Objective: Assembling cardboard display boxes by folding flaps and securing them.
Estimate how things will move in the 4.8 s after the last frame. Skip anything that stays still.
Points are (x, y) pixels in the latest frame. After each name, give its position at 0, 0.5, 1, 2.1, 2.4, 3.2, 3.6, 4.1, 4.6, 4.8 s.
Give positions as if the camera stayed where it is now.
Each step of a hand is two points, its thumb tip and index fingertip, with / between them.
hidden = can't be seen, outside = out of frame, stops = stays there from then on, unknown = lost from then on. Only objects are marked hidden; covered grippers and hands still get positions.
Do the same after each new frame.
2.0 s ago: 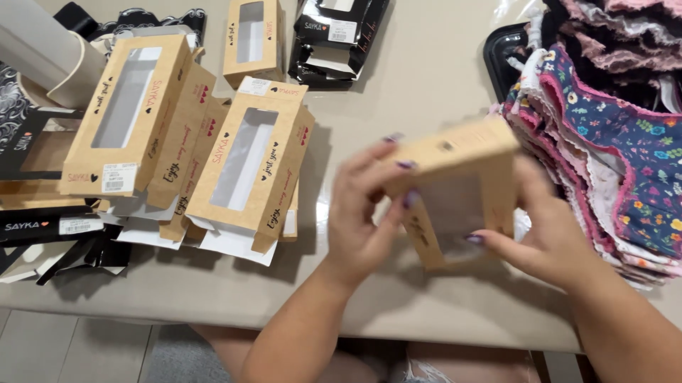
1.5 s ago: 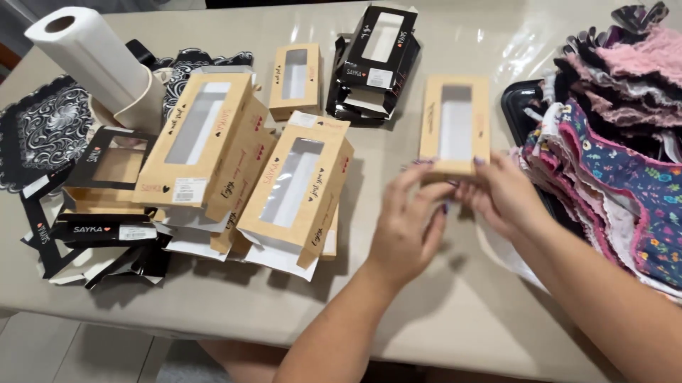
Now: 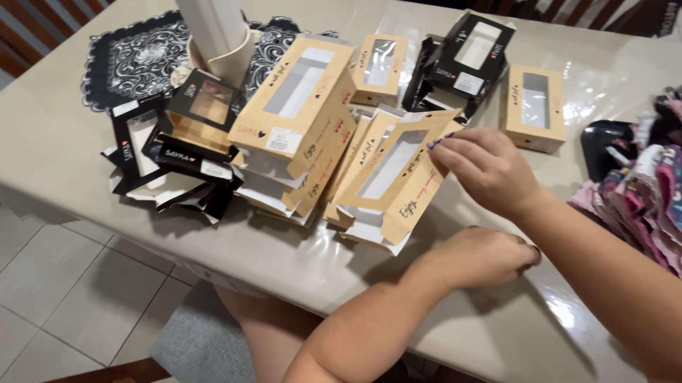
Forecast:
kraft cardboard window box: (399, 173) (489, 197) (557, 254) (621, 260) (619, 251) (615, 250) (611, 245) (624, 233) (635, 223) (632, 221)
left hand: (523, 268)/(522, 263) (526, 251)/(536, 254) (536, 213)/(536, 198) (569, 263)/(598, 265) (580, 275)/(601, 272) (578, 277)/(610, 276) (577, 279)/(617, 290) (581, 276)/(611, 291) (589, 282)/(612, 226) (582, 272)/(597, 221)
right hand: (444, 159)/(433, 150) (541, 193)/(550, 173) (603, 254)/(616, 225) outside/(668, 297) outside (663, 303)/(645, 285) (670, 288)/(677, 281) outside/(654, 255) (673, 308)/(650, 256) outside/(651, 255)

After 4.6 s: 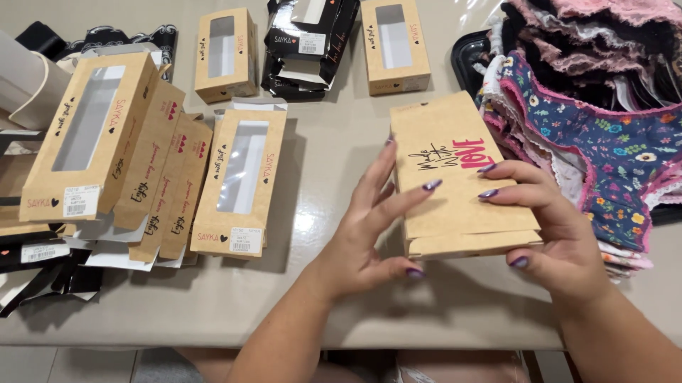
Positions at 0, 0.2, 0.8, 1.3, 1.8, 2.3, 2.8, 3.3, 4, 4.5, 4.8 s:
kraft cardboard window box: (458, 176) (458, 173) (447, 164) (451, 159) (449, 162) (453, 161) (451, 158) (452, 156) (445, 161) (445, 159) (435, 158)
left hand: (417, 265)/(428, 192) (415, 251)/(423, 186) (412, 243)/(424, 239) (425, 253)/(432, 243) (424, 268)/(433, 237) (414, 270)/(422, 239) (436, 280)/(443, 242) (434, 272)/(441, 249) (415, 252)/(433, 230) (420, 267)/(441, 242) (421, 260)/(439, 240)
right hand: (513, 255)/(492, 199) (523, 244)/(494, 197) (500, 259)/(487, 259) (485, 262)/(481, 260) (494, 256)/(490, 246) (520, 258)/(501, 222) (493, 261)/(499, 230) (498, 263)/(501, 236) (501, 248)/(495, 226) (485, 258)/(494, 238) (480, 252)/(477, 222)

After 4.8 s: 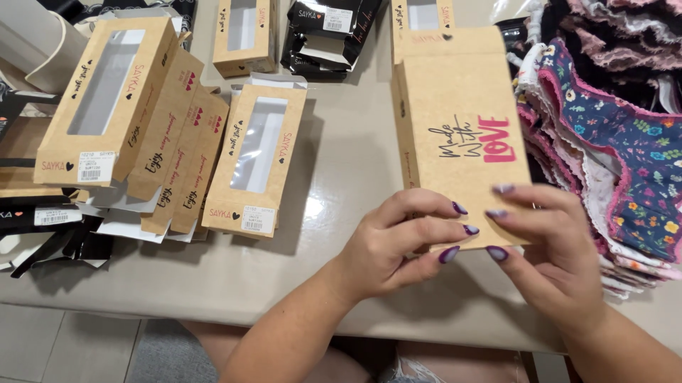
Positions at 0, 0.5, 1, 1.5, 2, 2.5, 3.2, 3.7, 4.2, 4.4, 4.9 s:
kraft cardboard window box: (465, 147) (495, 206) (453, 196) (507, 209) (555, 244) (528, 240) (514, 216) (433, 139) (438, 10) (431, 10) (430, 8)
left hand: (443, 252)/(463, 233) (494, 309)/(524, 320) (459, 233)/(380, 132) (424, 221)/(425, 184) (458, 249)/(474, 230) (457, 252)/(481, 247) (442, 229)/(460, 210) (376, 167)/(347, 112) (403, 187)/(412, 176) stops
right hand: (501, 248)/(502, 218) (531, 309)/(466, 244) (487, 264)/(487, 174) (533, 239)/(576, 215) (642, 308)/outside (585, 277)/(564, 263) (532, 261)/(631, 181) (481, 186)/(472, 157) (487, 32)/(483, 33) (481, 30)/(479, 29) (475, 56)/(486, 34)

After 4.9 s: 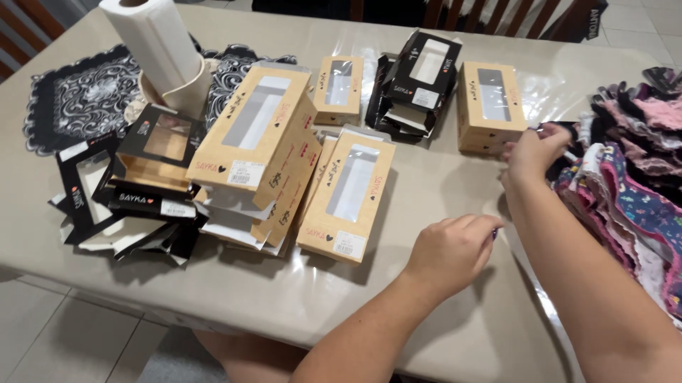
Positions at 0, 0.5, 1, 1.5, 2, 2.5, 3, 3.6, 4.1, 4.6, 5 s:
kraft cardboard window box: (348, 191) (348, 191) (338, 196) (354, 191) (565, 210) (568, 271) (598, 277) (600, 305) (606, 306) stops
left hand: (486, 237)/(498, 226) (471, 230)/(467, 240) (473, 223)/(473, 225) (478, 223)/(484, 218) (512, 278)/(507, 259) (521, 280)/(537, 237) (534, 286)/(563, 258) (541, 296)/(555, 288) (559, 310)/(570, 304) (542, 294)/(575, 317) (544, 292)/(582, 319)
right hand: (533, 143)/(543, 128) (378, 220)/(336, 201) (350, 219)/(350, 217) (372, 206)/(376, 208) (611, 245)/(615, 208) (621, 278)/(613, 265) (640, 305)/(627, 288) (658, 341)/(661, 317) outside/(680, 313) outside/(660, 314) outside/(658, 312)

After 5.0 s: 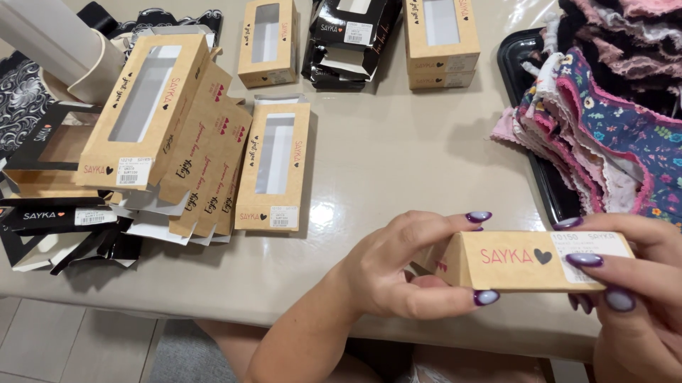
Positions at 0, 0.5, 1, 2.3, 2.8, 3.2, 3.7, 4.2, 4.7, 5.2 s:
kraft cardboard window box: (527, 262) (535, 272) (531, 270) (497, 194) (504, 167) (505, 215) (539, 244) (531, 245) (526, 244) (522, 241)
left hand: (450, 263)/(482, 295) (459, 289)/(484, 310) (444, 280)/(475, 308) (479, 281)/(482, 295) (456, 257)/(451, 198) (450, 232)/(451, 190) (475, 260)/(482, 236) (469, 268)/(482, 256) (457, 261)/(483, 257) (447, 248)/(472, 249)
right hand: (621, 291)/(590, 265) (613, 303)/(586, 264) (606, 293)/(572, 270) (681, 273)/(616, 169) (527, 221)/(560, 130) (535, 238)/(573, 201) (608, 268)/(680, 265) (575, 269)/(576, 252) (544, 282)/(566, 246) (562, 279)/(596, 269)

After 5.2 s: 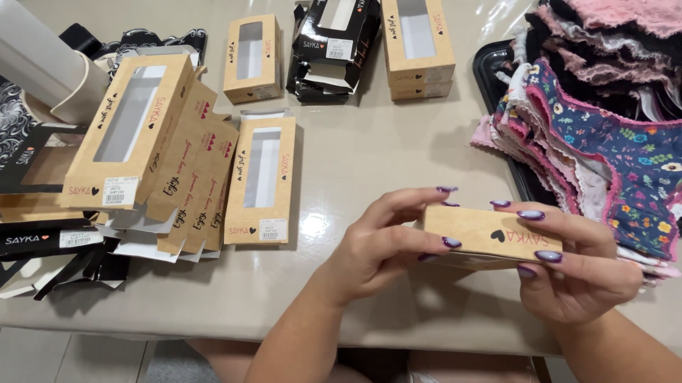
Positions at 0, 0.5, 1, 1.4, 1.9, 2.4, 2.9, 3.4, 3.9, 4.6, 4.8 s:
kraft cardboard window box: (490, 236) (431, 200) (436, 58) (428, 19) stops
kraft cardboard window box: (261, 177) (261, 177) (261, 177) (261, 177) (261, 177) (267, 171) (483, 163) (499, 232) (507, 241) (492, 237) (488, 237)
left hand: (421, 246)/(444, 246) (376, 192)/(366, 155) (360, 173)/(339, 140) (425, 220)/(428, 211) (451, 266)/(451, 253) (441, 265)/(442, 221) (387, 266)/(374, 241) (426, 259)/(432, 215) (424, 265)/(426, 249) (441, 255)/(436, 242) (436, 265)/(424, 256)
right hand: (530, 270)/(559, 259) (462, 245)/(475, 175) (482, 117)/(472, 103) (471, 40)/(475, 38) (277, 230)/(244, 224) (299, 214)/(275, 205) (567, 110)/(558, 99) (630, 221)/(587, 210) (560, 266)/(576, 251) (558, 262)/(541, 243) (546, 244)/(530, 249)

